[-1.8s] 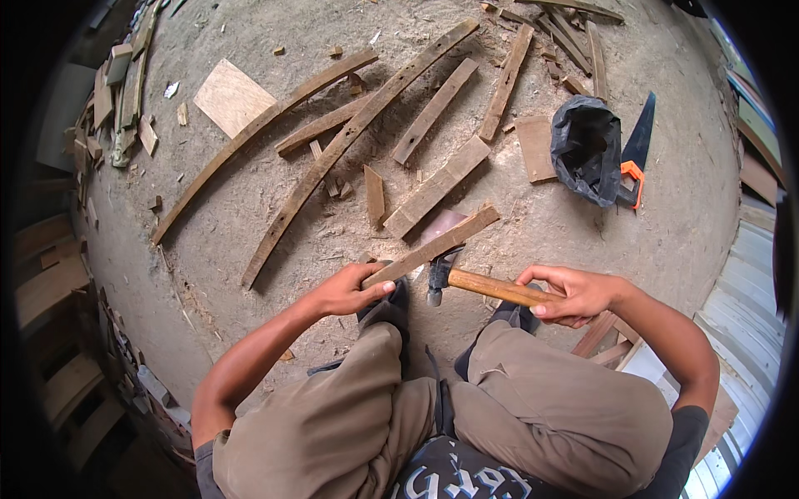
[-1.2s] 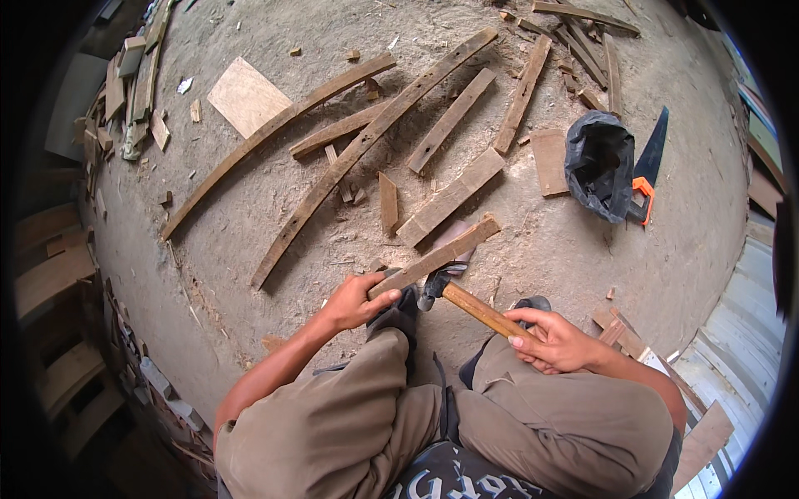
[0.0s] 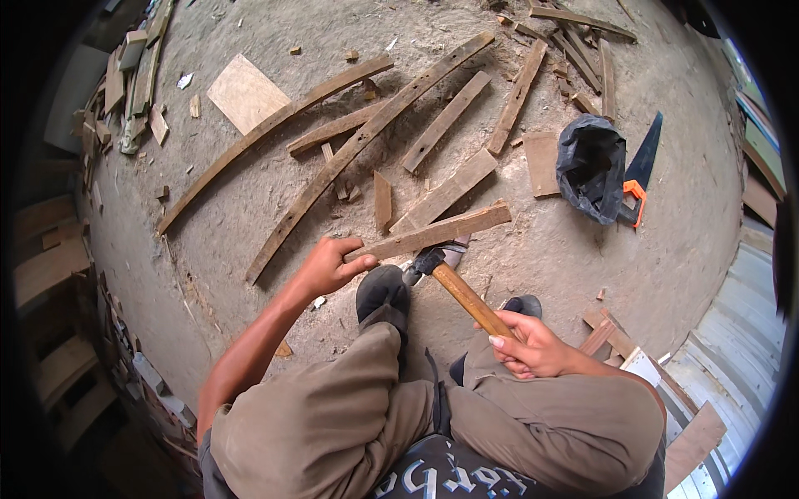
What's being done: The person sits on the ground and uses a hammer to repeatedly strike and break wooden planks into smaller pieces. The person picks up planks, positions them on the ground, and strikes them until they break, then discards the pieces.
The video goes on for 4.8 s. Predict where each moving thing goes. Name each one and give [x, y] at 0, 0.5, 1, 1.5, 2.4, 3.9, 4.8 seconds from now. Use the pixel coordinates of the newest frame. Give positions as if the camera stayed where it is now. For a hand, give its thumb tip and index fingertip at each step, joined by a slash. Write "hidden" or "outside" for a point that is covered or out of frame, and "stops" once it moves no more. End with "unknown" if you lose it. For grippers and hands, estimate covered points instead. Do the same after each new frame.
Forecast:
claw hammer with wooden handle: [464, 297] [448, 253] [443, 281] [525, 171] [469, 238] [518, 231] [518, 231]
narrow medium wooden plank: [428, 236] [410, 176] [401, 213] [383, 175] [465, 196] stops
left hand: [376, 256]/[356, 257] [360, 213]/[339, 214] [357, 245]/[334, 253] [353, 224]/[365, 261] [433, 210]/[432, 200] [462, 261]/[458, 270] [389, 191]/[368, 177]
right hand: [494, 338]/[476, 325] [472, 301]/[464, 307] [463, 323]/[459, 326] [516, 240]/[505, 242] [481, 276]/[489, 255] [471, 284]/[476, 274] [579, 219]/[582, 217]

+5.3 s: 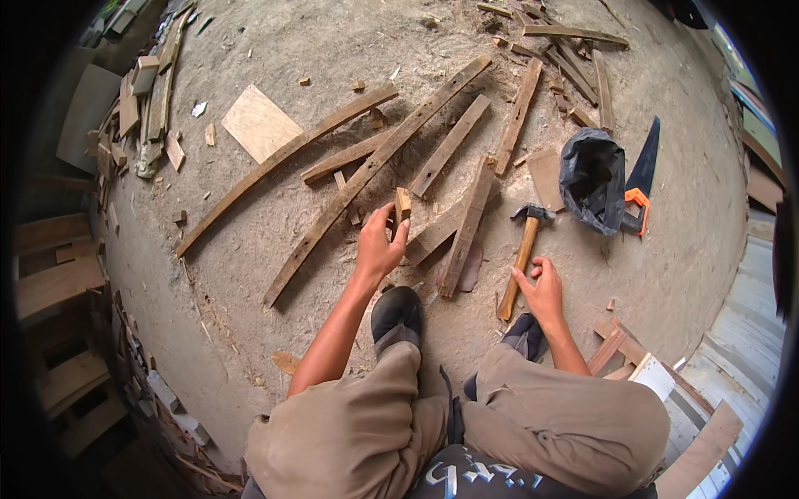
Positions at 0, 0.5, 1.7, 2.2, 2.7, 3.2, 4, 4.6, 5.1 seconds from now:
claw hammer with wooden handle: [522, 257] [535, 250] [543, 232] [538, 244] [514, 245] [566, 197] [513, 232] [516, 238] [512, 242]
small angled wood offcut: [401, 212] [438, 239] [467, 217] [464, 220] [459, 220] [464, 220] [464, 228] stops
left hand: [405, 224]/[395, 207] [429, 226]/[452, 228] [459, 231]/[452, 221] [456, 229]/[448, 219] [456, 232]/[447, 220] [454, 233]/[448, 221] [457, 237]/[453, 226] stops
right hand: [515, 273]/[536, 264] [526, 269]/[533, 268] [541, 259]/[524, 269] [535, 264]/[521, 278] [529, 257]/[518, 274] [555, 228]/[542, 245] [532, 244]/[528, 260] [532, 256]/[528, 276] [530, 260]/[524, 278]

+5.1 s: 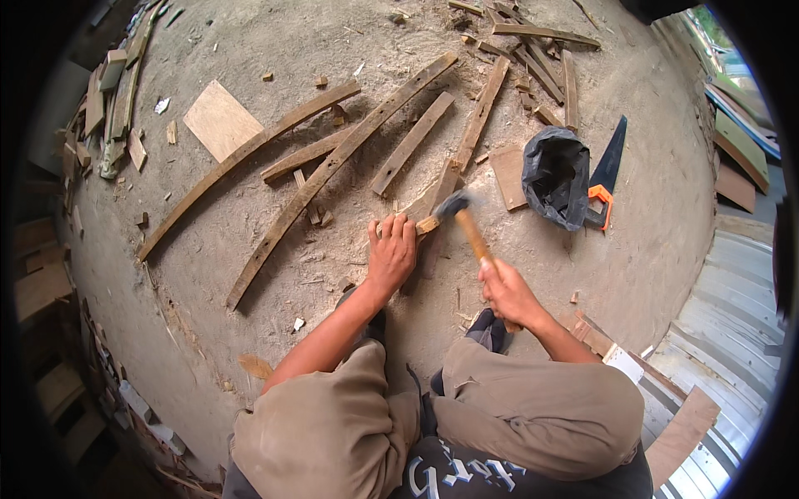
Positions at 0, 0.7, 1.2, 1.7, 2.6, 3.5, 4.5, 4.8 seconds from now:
claw hammer with wooden handle: [474, 240] [508, 224] [454, 242] [481, 224] [461, 240] [458, 246] [466, 250] [470, 254]
narrow medium wooden plank: [439, 200] [439, 200] [439, 200] [439, 200] [439, 200] [439, 200] [423, 187] [378, 160]
small angled wood offcut: [424, 226] [381, 213] [380, 221] [429, 251] [409, 271] hidden hidden hidden
thick pale wooden plank: [418, 207] [418, 207] [418, 207] [418, 207] [418, 207] [418, 207] [445, 199] [409, 162]
left hand: [413, 236]/[411, 224] [371, 195]/[390, 211] [366, 195]/[386, 217] [419, 251]/[424, 267] [406, 262]/[414, 266] [274, 170]/[287, 165] [406, 245]/[386, 204] [370, 216]/[348, 184]
right hand: [492, 256]/[486, 274] [511, 251]/[491, 252] [463, 282]/[463, 273] [438, 251]/[451, 241] [447, 270]/[456, 266] [445, 268]/[453, 266] [456, 270]/[458, 270] [458, 266]/[461, 267]

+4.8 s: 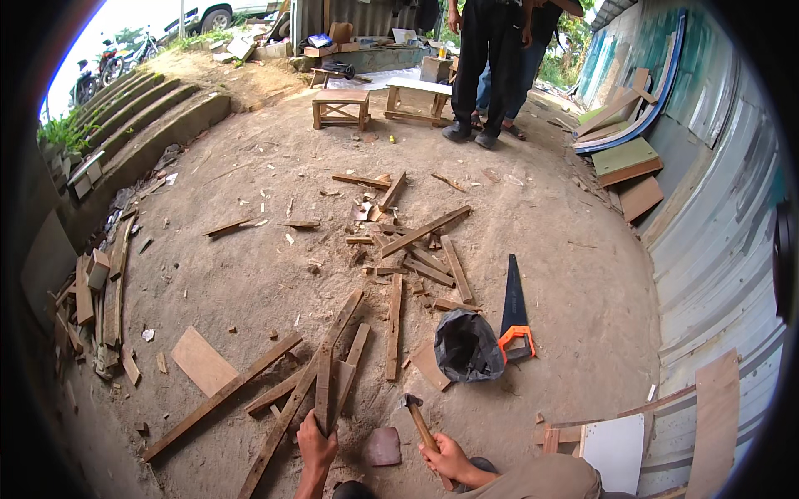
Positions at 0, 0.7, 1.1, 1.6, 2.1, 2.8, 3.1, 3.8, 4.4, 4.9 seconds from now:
narrow medium wooden plank: [323, 389] [306, 374] stops
thick pale wooden plank: [342, 387] [324, 394] [321, 385] [312, 378] [337, 377] stops
long thin weathered slat: [426, 230] [426, 230] [426, 230] [426, 230] [426, 230] [430, 224] [474, 230] [405, 243] [322, 296] [322, 296]
flat brown wooden slat: [457, 268] [457, 268] [457, 268] [457, 268] [457, 268] [457, 268] [457, 268] [457, 268] [456, 265] [403, 266]
left hand: [336, 429]/[312, 409] [355, 424]/[349, 403] [322, 418]/[305, 391] [313, 404]/[288, 379] [322, 406]/[300, 382] [325, 409]/[304, 385] [322, 406]/[302, 383] [321, 403]/[301, 380] [325, 408]/[300, 382] [326, 407]/[301, 381]
right hand: [418, 445]/[423, 445] [436, 442]/[443, 429] [430, 431]/[437, 414] [435, 398]/[439, 383] [418, 297]/[414, 286] [405, 246]/[405, 237] [478, 248]/[491, 240] [418, 294]/[417, 294] [457, 293]/[473, 284] [443, 311]/[452, 295]

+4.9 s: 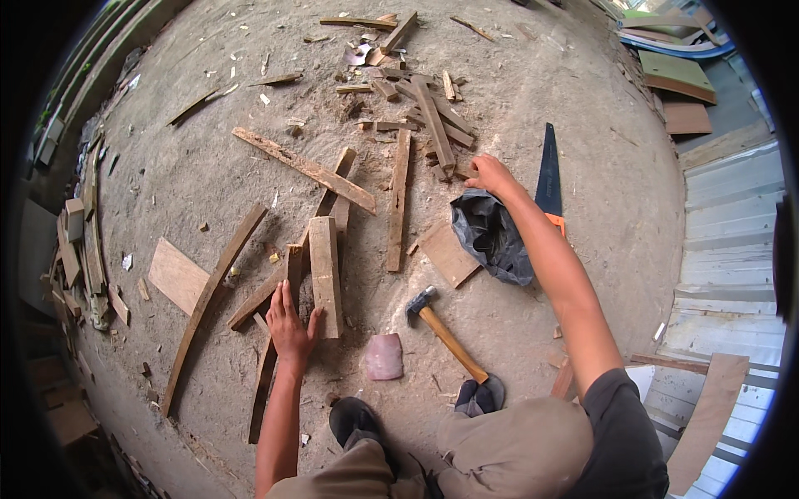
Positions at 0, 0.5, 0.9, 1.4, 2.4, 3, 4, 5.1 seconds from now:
claw hammer with wooden handle: [447, 337] [447, 337] [447, 337] [450, 319] [444, 341] [450, 342] [438, 328] [472, 312]
thick pale wooden plank: [326, 277] [326, 277] [326, 277] [326, 277] [326, 277] [326, 277] [326, 277] [379, 323]
short dark wood block: [467, 171] [470, 138] [385, 333] [379, 354] [386, 332] [386, 330] [373, 329] [358, 337]
left hand: [317, 309]/[284, 282] [313, 308]/[282, 283] [391, 338]/[400, 332] [389, 364]/[370, 352] [392, 341]/[379, 327] [392, 343]/[380, 329] [378, 340]/[363, 326] [362, 339]/[352, 316]
right hand: [460, 181]/[471, 162] [480, 118]/[461, 116] [394, 320]/[387, 307] [457, 346]/[464, 326] [448, 370]/[451, 364] [451, 370]/[453, 357] [443, 359]/[447, 351] [462, 351]/[464, 345]

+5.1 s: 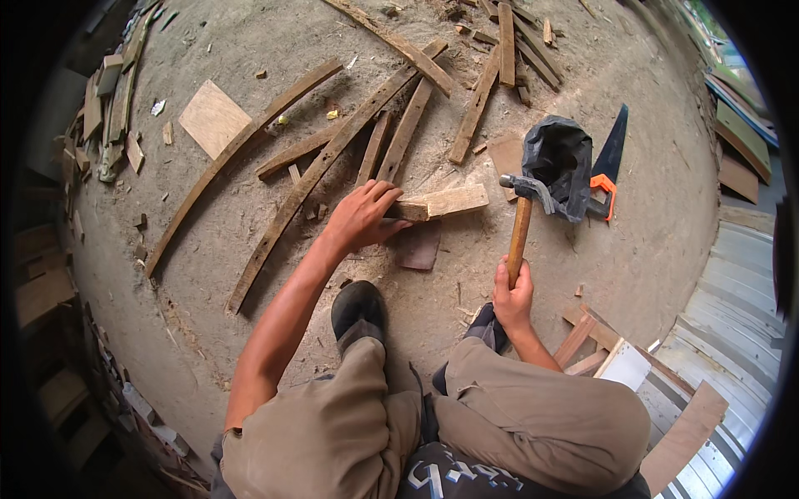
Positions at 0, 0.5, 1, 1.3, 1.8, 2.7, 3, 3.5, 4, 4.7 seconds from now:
claw hammer with wooden handle: [519, 231] [494, 238] [522, 218] [522, 230] [503, 222] [499, 215] [486, 220] [477, 219] stops
thick pale wooden plank: [431, 205] [435, 208] [426, 211] [413, 189] [426, 186] stops
short dark wood block: [406, 210] [433, 189] [430, 206] [421, 204] [422, 157] [432, 183] [432, 182] [432, 182] [426, 189] [425, 194]
left hand: [402, 220]/[401, 191] [432, 207]/[420, 189] [429, 217]/[435, 194] [422, 201]/[428, 176] [427, 175]/[419, 140] [435, 196]/[419, 184] [436, 196]/[419, 186] [435, 195]/[419, 186] [433, 199]/[422, 179] [427, 199]/[420, 180]
right hand: [499, 266]/[500, 263] [487, 275]/[483, 271] [502, 250]/[508, 246] [502, 262]/[507, 258] [496, 257]/[492, 254] [486, 253]/[489, 240] [482, 262]/[486, 249] [478, 253]/[481, 245] [476, 252]/[478, 238] [479, 250]/[486, 232]

